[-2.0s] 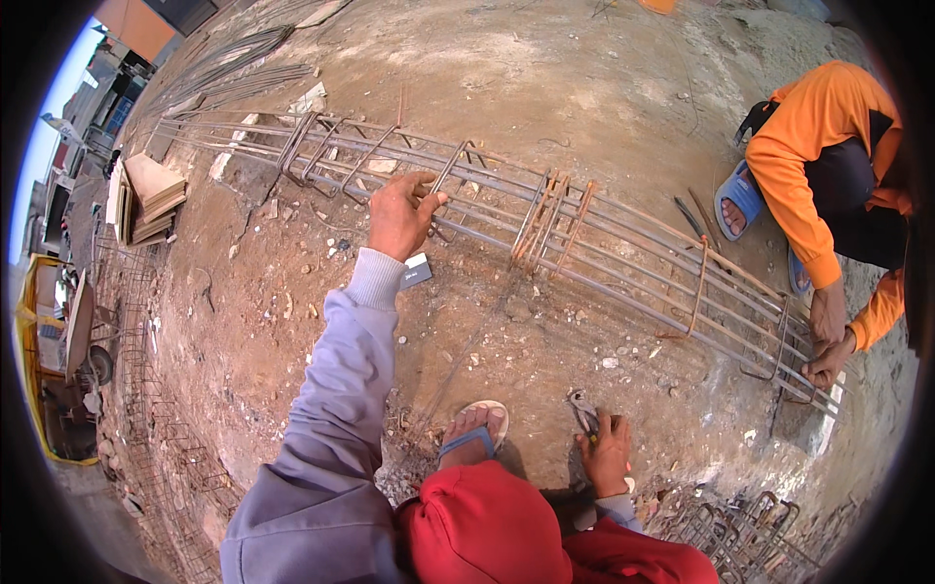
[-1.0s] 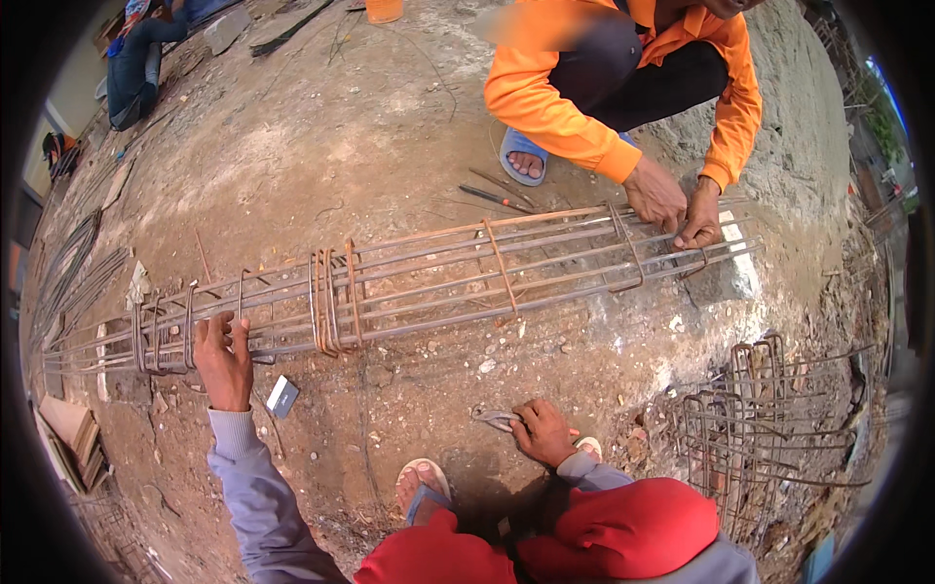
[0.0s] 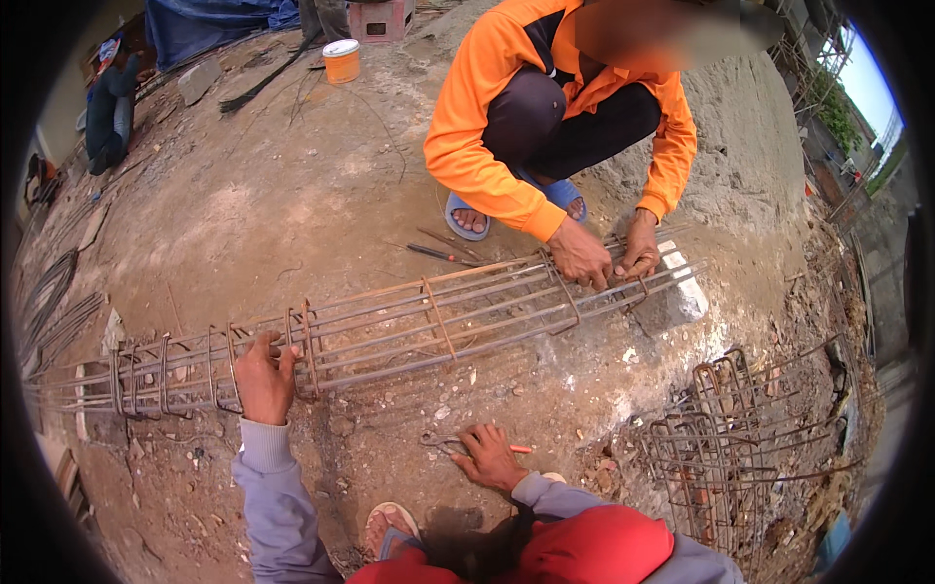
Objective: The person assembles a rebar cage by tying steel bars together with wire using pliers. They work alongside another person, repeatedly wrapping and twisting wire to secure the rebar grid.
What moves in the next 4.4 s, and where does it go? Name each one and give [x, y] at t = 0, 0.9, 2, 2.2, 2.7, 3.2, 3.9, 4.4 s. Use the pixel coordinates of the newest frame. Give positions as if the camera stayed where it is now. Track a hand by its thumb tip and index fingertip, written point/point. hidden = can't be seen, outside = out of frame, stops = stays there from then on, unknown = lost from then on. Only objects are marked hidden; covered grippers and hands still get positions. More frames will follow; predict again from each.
pliers with orange and yellow handles: [460, 445] [440, 460] [440, 460] [439, 457] [439, 452] [444, 452] [446, 451] [450, 446]
thick rusty orange stirrup: [310, 347] [318, 329] [375, 335] stops
brown steel stirrup: [278, 355] [267, 357] [218, 363] stops
rusty steel stirrup: [269, 358] [255, 359] [206, 364] [203, 367] [170, 373] [140, 376] [161, 376] [161, 376]
dark steel stirrup: [234, 362] [234, 362] [234, 362] [234, 362] [163, 374] [135, 376] [149, 371] [146, 377]
left hand: [287, 357]/[272, 341] [271, 337]/[260, 327] [209, 373]/[193, 362] [209, 373]/[191, 360] [178, 366]/[166, 365] [143, 368]/[140, 385] [145, 361]/[143, 364] [210, 423]/[199, 409]
right hand: [458, 458]/[462, 439] [304, 363]/[319, 340] [376, 385]/[371, 368] [397, 435]/[390, 421] [457, 447]/[453, 436] [466, 444]/[465, 434] [461, 444]/[459, 434] [463, 454]/[462, 444]

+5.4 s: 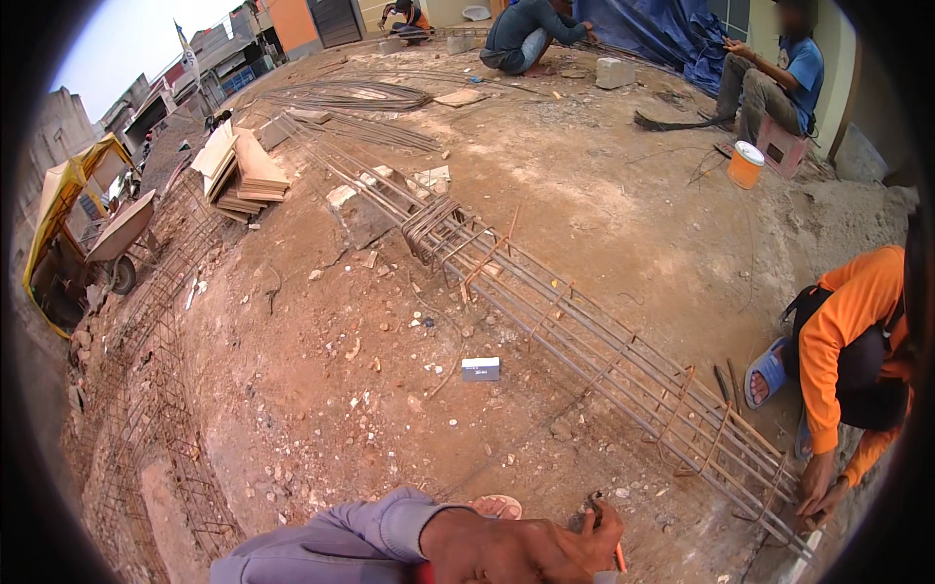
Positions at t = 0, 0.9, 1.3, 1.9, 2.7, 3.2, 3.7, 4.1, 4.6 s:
thin tie wire: [511, 445] [493, 457] [532, 486] [516, 494] outside hidden hidden hidden hidden
left hand: outside [450, 489]/[440, 465] [489, 484]/[484, 478] [474, 483]/[471, 477] [494, 521]/[490, 521] outside outside outside outside/[682, 575]
right hand: [591, 511]/[597, 502] [608, 520]/[613, 513] [566, 503]/[572, 496] [561, 500]/[547, 502] unknown

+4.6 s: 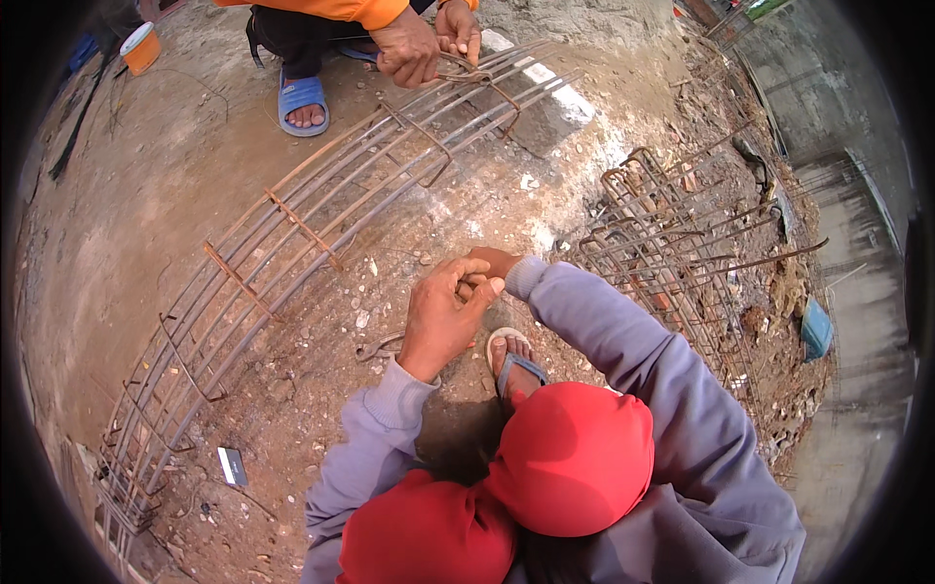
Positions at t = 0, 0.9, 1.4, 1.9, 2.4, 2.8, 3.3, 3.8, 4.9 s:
thin tie wire: hidden hidden hidden hidden [415, 342] [460, 303] [468, 221] [442, 207] [445, 200]
left hand: [500, 287]/[488, 274] [489, 300]/[482, 305] [468, 310]/[459, 313] [406, 341]/[398, 338] [403, 342]/[397, 337] [435, 271]/[424, 272] [435, 186]/[418, 167] [439, 170]/[421, 171] [433, 170]/[416, 175]
right hand: [473, 291]/[474, 285] [461, 303]/[466, 294] [455, 302]/[453, 292] [383, 356]/[394, 361] [432, 336]/[422, 338] [490, 316]/[466, 312] [469, 230]/[459, 215] [439, 210]/[431, 200] [438, 174]/[428, 175]

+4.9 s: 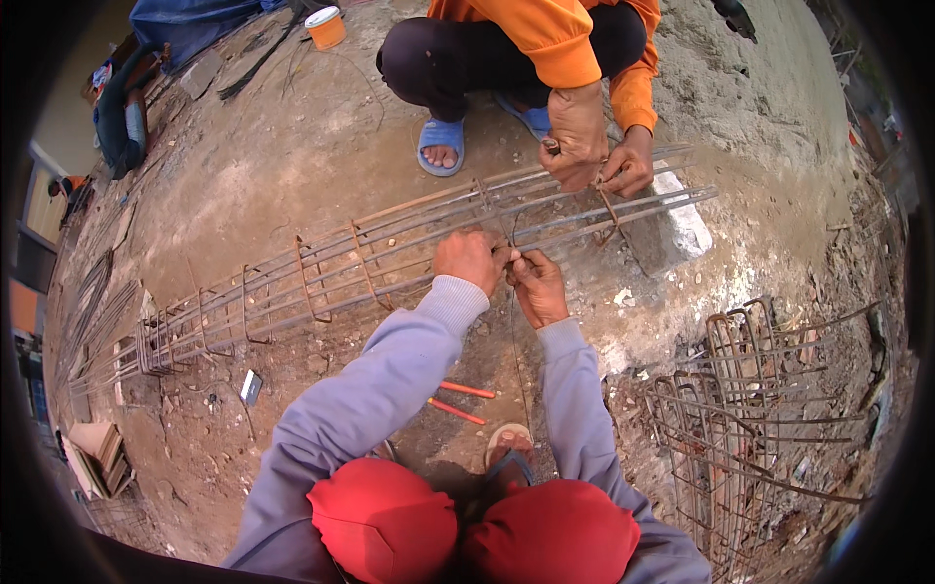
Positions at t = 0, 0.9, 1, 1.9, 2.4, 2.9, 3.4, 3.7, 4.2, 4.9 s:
thin tie wire: [513, 285] [513, 290] [514, 289] [520, 293] [520, 290] [512, 290] [511, 287] [512, 286] [513, 307] [513, 304]
gray-brown steel stirrup: [491, 216] [492, 217] [492, 216] [511, 208] [507, 206] [498, 209] [493, 211] [492, 209] [503, 215] [493, 213]
left hand: [509, 252]/[493, 251] [507, 228]/[496, 220] [502, 224]/[490, 215] [520, 215]/[505, 198] [518, 216]/[501, 195] [505, 217]/[490, 198] [505, 216]/[490, 197] [508, 222]/[504, 205] [517, 279]/[516, 266] [484, 262]/[487, 258]

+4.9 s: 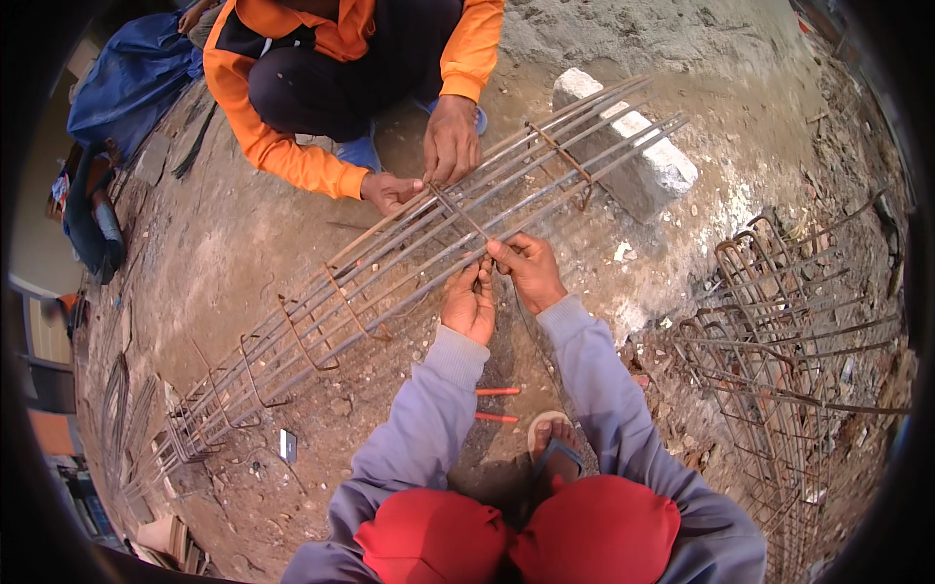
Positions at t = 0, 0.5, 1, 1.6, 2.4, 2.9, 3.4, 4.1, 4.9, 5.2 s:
pliers with orange and yellow handles: [486, 404] [486, 404] [486, 404] [486, 404] [486, 404] [486, 404] [486, 404] [474, 391] [549, 307] [550, 303]
thin tie wire: [510, 295] [509, 304] [511, 308] [505, 288] [521, 319] [509, 274] [506, 353] [504, 342] stops
left hand: [469, 262]/[471, 256] [468, 259]/[460, 248] [476, 258]/[479, 257] [468, 235]/[457, 235] [498, 261]/[493, 254] [497, 258]/[493, 253] [492, 255]/[503, 263] [490, 252]/[503, 260] [493, 258]/[497, 259] [492, 257]/[493, 264]
right hand: [488, 244]/[490, 251] [490, 241]/[491, 254] [491, 239]/[491, 252] [483, 242]/[483, 254] [495, 252]/[485, 247] [517, 274]/[501, 270] [509, 321]/[493, 308] [486, 409]/[486, 388] [560, 343]/[558, 333] [560, 336]/[558, 326]

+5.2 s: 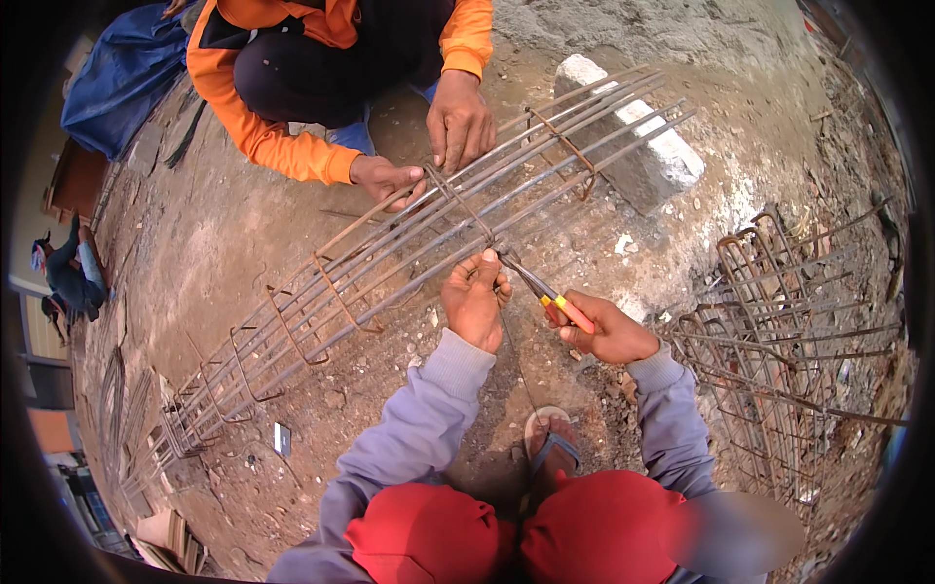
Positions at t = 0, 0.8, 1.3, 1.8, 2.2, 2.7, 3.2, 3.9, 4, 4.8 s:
pliers with orange and yellow handles: [551, 299] [534, 318] [527, 325] [528, 324] [519, 330] [496, 342] [518, 320] [522, 327] [521, 328] [429, 415]
thin tie wire: [508, 339] [515, 282] [518, 287] [524, 282] [524, 282] [520, 276] [528, 278] hidden hidden [427, 406]
left hand: [490, 248]/[491, 256] [510, 242]/[534, 268] [539, 251]/[550, 279] [569, 257]/[568, 280] [556, 259]/[558, 270] [543, 281]/[560, 284] [559, 257]/[570, 272] [591, 259]/[586, 268] [581, 268]/[570, 273] [463, 418]/[467, 415]
right hand: [560, 332]/[558, 321] [560, 344]/[540, 337] [561, 350]/[550, 348] [552, 365]/[558, 355] [563, 359]/[571, 354] [586, 365]/[540, 368] [572, 374]/[583, 329] [579, 371]/[574, 339] [575, 375]/[568, 345] [481, 437]/[469, 423]

